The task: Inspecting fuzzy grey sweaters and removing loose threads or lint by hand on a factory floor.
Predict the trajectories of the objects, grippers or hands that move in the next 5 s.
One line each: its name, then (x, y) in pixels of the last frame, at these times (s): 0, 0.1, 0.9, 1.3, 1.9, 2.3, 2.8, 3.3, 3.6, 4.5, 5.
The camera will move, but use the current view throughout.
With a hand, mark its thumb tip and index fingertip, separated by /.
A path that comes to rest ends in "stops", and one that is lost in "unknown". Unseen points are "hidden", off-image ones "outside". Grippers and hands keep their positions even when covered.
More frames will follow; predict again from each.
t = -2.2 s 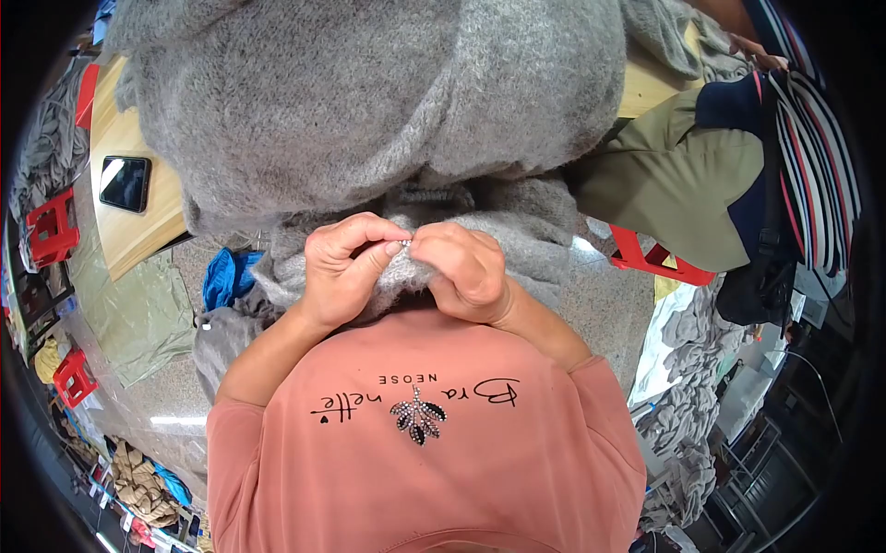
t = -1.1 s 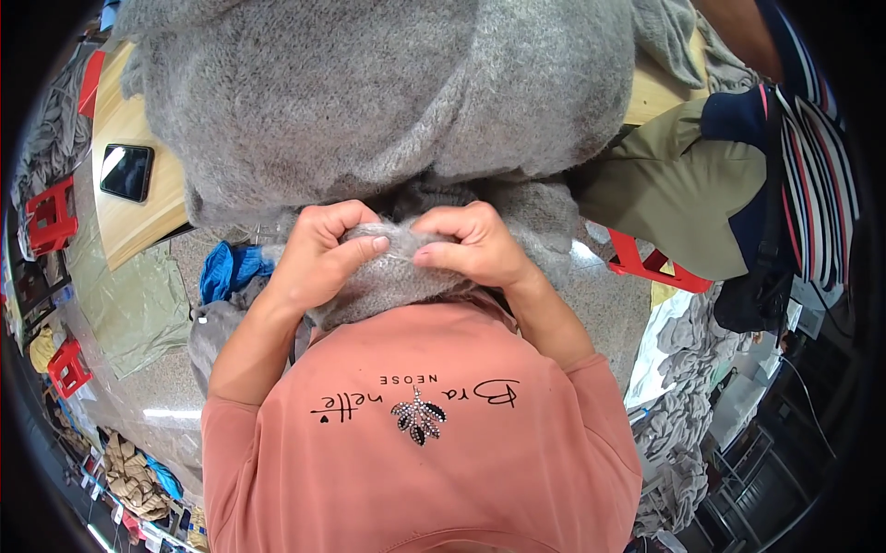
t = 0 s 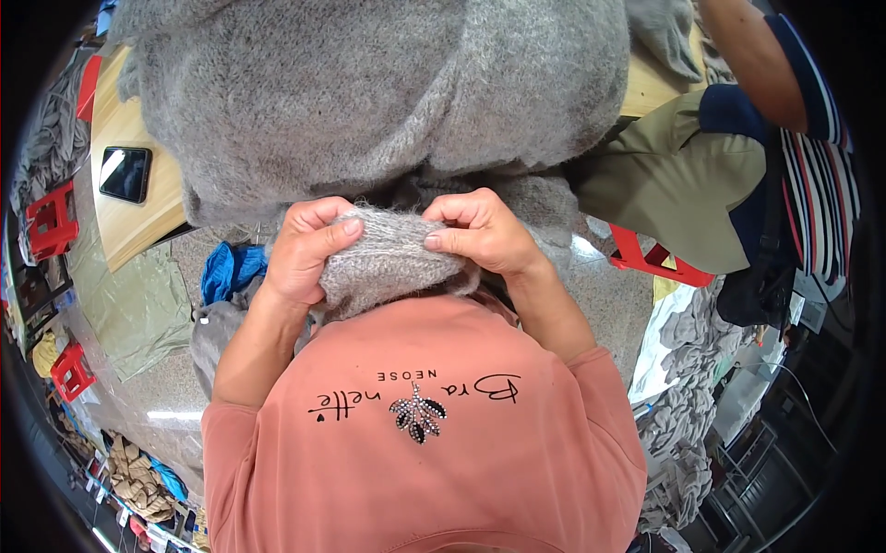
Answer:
fuzzy grey buttoned sweater: (401, 252) (402, 252) (390, 246) (372, 258) (396, 255) (411, 255) (407, 261) (435, 275) (466, 263) (453, 231) (460, 209)
left hand: (357, 223)/(364, 226) (349, 218)/(355, 222) (286, 243)/(279, 234) (251, 260)/(241, 251) (254, 231)/(250, 226) (377, 249)/(369, 227) (354, 327)/(351, 323) (464, 217)/(450, 201) (471, 218)/(484, 206) (403, 130)/(419, 131) (435, 263)/(431, 262)
right hand: (427, 247)/(423, 241) (437, 242)/(435, 240) (480, 198)/(477, 201) (486, 239)/(481, 218) (511, 227)/(511, 208) (459, 262)/(451, 233) (461, 263)/(455, 246) (498, 320)/(505, 316) (492, 320)/(488, 309) (520, 240)/(491, 209) (519, 192)/(515, 176)

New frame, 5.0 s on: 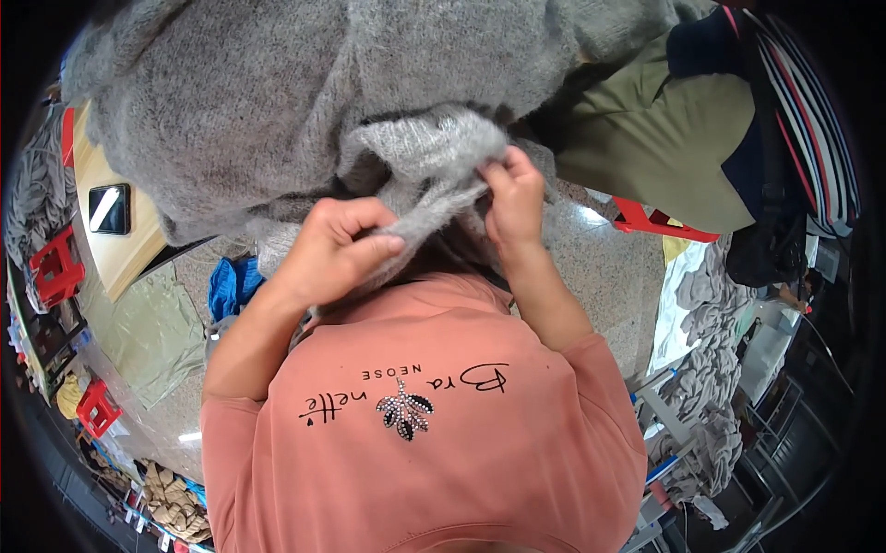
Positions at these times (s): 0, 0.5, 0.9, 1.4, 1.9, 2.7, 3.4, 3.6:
fuzzy grey buttoned sweater: (422, 187) (408, 194) (405, 205) (423, 205) (413, 201) (406, 216) (399, 231) (395, 232)
left hand: (399, 246)/(396, 245) (390, 238)/(389, 234) (387, 223)/(385, 224) (354, 180)/(367, 181) (317, 186)/(329, 181) (362, 229)/(371, 225) (353, 229)/(356, 215) (350, 237)/(353, 223)
right hand: (486, 160)/(481, 144) (405, 240)/(404, 230) (406, 215)/(405, 210) (460, 240)/(465, 219) (530, 232)/(529, 208) (393, 244)/(383, 237) (406, 218)/(372, 201) (400, 227)/(376, 214)

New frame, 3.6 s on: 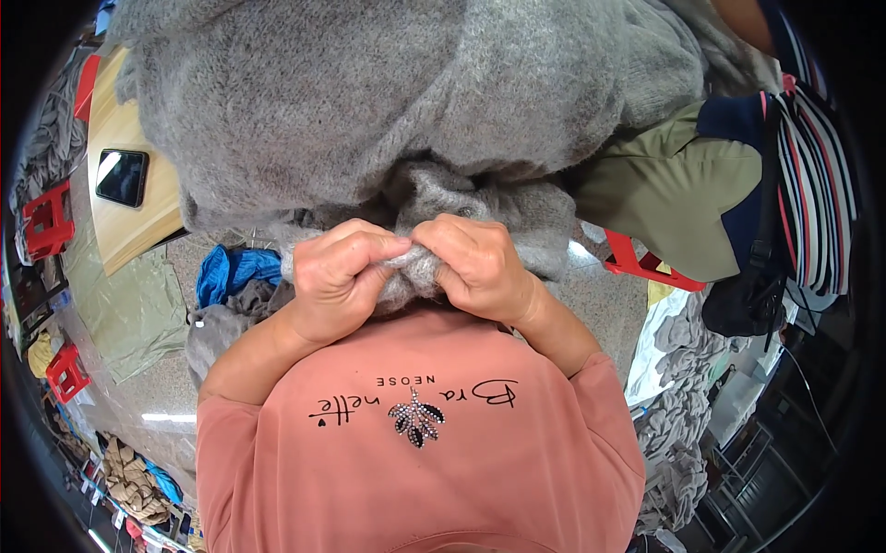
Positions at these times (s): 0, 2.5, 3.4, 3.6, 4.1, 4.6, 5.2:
fuzzy grey buttoned sweater: (413, 252) (202, 523) stops
fuzzy grey buttoned sweater: (381, 72) (381, 72) (396, 8) (388, 19) (405, 36) (365, 39) (379, 56)
left hand: (391, 257)/(402, 246) (201, 452)/(197, 451) (506, 341)/(506, 332) (481, 294)/(474, 278) unknown
right hand: (439, 254)/(422, 240) (396, 272)/(396, 260) (569, 236)/(508, 188) (492, 264)/(464, 243) (560, 289)/(542, 230) (444, 302)/(418, 298) (368, 276)/(405, 241)

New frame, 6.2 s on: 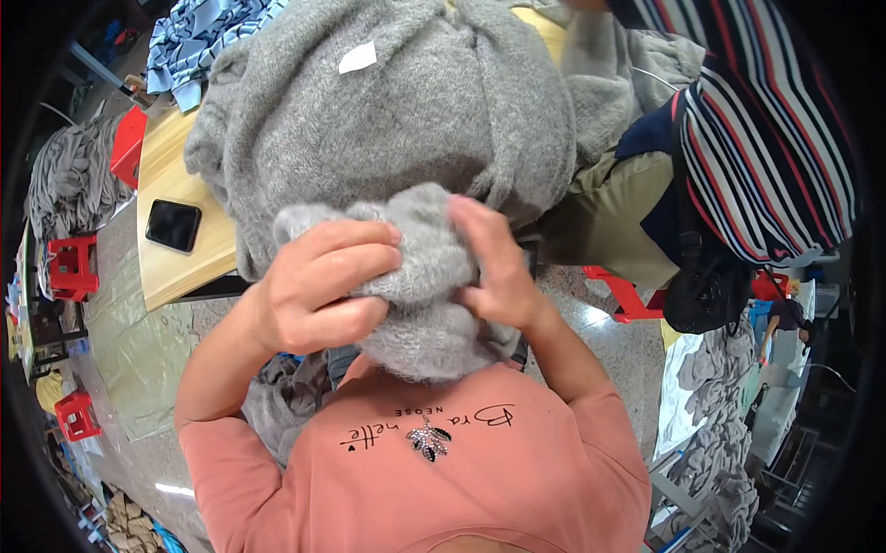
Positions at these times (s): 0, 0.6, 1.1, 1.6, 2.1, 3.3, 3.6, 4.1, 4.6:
fuzzy grey buttoned sweater: (415, 283) (431, 287) (428, 296) (400, 297) (436, 279) (429, 265) (429, 270) (402, 272) (420, 259)
left hand: (373, 316)/(364, 300) (323, 321)/(336, 310) (321, 317)/(334, 310) (267, 314)/(263, 299) (316, 270)/(308, 275) (408, 269)/(416, 262) (426, 271)/(424, 262) (284, 190)/(290, 179) (399, 264)/(407, 251)
right hand: (468, 270)/(457, 209) (550, 246)/(553, 222) (534, 272)/(535, 252) (459, 295)/(456, 269) (546, 295)/(547, 263) (447, 262)/(439, 253) (451, 256)/(443, 252) (458, 276)/(453, 252) (470, 284)/(459, 266)

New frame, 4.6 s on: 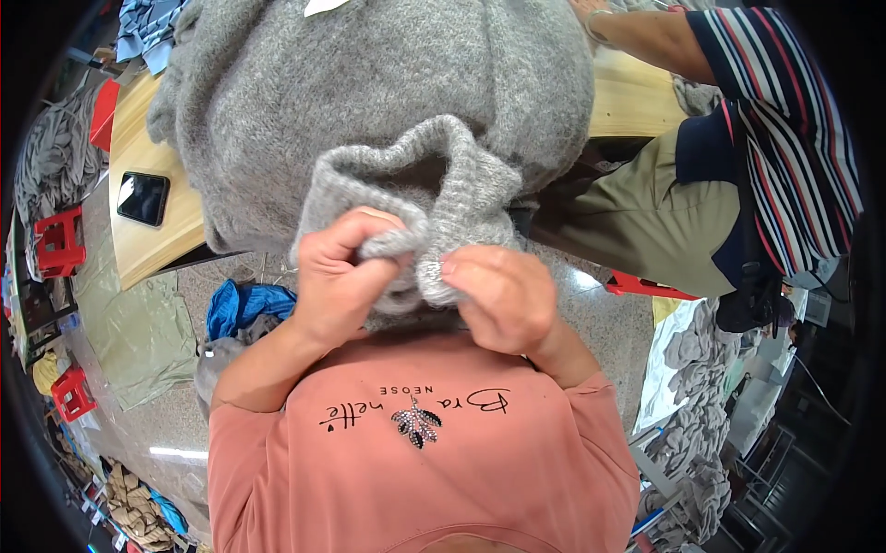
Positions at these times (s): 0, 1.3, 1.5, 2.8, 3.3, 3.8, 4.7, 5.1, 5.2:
fuzzy grey buttoned sweater: (413, 228) (384, 218) (384, 218) (504, 451) (446, 264) (438, 245) (441, 254) stops
left hand: (386, 252)/(397, 238) (343, 263)/(359, 239) (343, 265)/(353, 242) unknown
right hand: (471, 280)/(461, 265) (403, 255)/(387, 238) (391, 243)/(382, 232) (679, 367)/(687, 351) (517, 247)/(522, 216) (455, 234)/(450, 228) (465, 236)/(464, 231) (458, 235)/(459, 230) (454, 231)/(455, 226)

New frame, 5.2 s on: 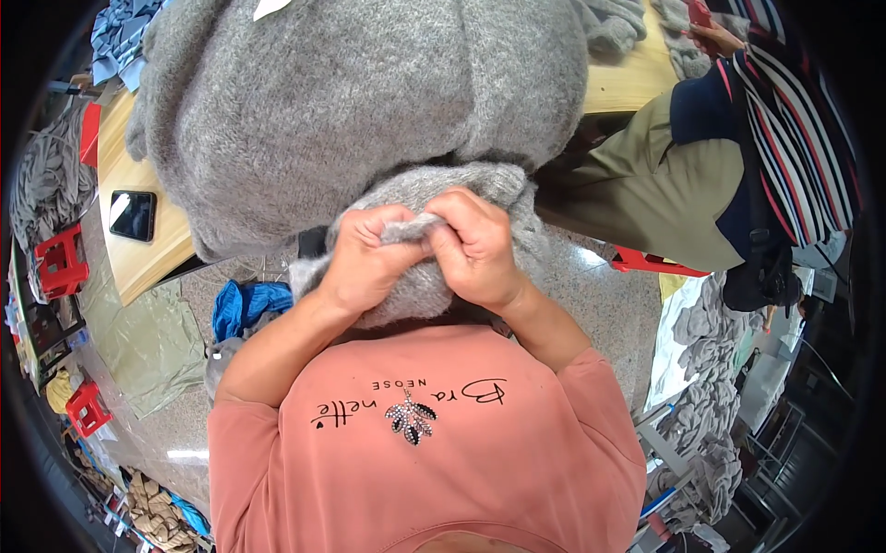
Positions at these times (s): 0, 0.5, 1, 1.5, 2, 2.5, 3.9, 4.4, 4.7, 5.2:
fuzzy grey buttoned sweater: (419, 246) (436, 238) (444, 247) (433, 236) (426, 234) (418, 233) (406, 225) (404, 223) stops
left hand: (428, 244)/(432, 235) (381, 195)/(384, 191) (398, 238)/(405, 221) (405, 246)/(406, 242) (411, 252)/(424, 246) (396, 235)/(407, 230) (385, 236)/(392, 219) (386, 218)/(386, 204) stops
right hand: (431, 222)/(430, 217) (492, 242)/(508, 212) (550, 298)/(546, 290) (487, 246)/(471, 227) (449, 266)/(440, 260) (434, 267)/(428, 255) (443, 232)/(420, 210) (437, 225)/(421, 204) stops

